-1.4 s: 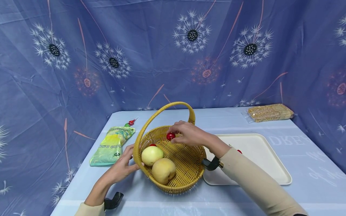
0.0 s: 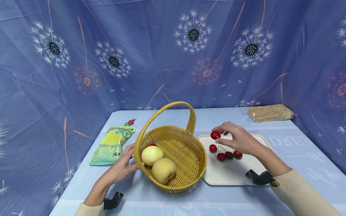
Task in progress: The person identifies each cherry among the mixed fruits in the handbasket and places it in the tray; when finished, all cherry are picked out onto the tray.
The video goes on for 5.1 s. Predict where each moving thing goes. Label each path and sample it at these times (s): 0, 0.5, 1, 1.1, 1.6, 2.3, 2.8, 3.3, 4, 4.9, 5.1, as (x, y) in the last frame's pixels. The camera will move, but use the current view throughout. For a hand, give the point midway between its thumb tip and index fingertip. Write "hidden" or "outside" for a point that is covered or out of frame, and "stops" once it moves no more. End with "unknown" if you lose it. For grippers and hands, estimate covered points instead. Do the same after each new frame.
red cherry: (215, 135) (232, 138) (245, 146) (246, 147) (248, 152) stops
right hand: (216, 137) (233, 141) (245, 148) (246, 149) (248, 154) (250, 154) (240, 149) (222, 145) (190, 143) (163, 139) (161, 138)

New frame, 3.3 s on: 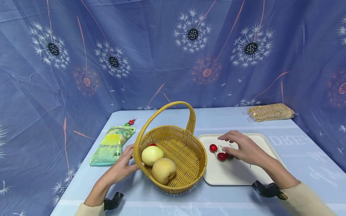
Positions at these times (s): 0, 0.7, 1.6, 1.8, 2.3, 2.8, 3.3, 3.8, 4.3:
red cherry: (152, 145) (152, 145) (152, 145) (152, 145) (152, 145) (152, 145) (157, 145) (161, 145) (165, 140)
right hand: (222, 145) (190, 143) (163, 139) (161, 138) (159, 144) (156, 145) (154, 149) (159, 149) (161, 144)

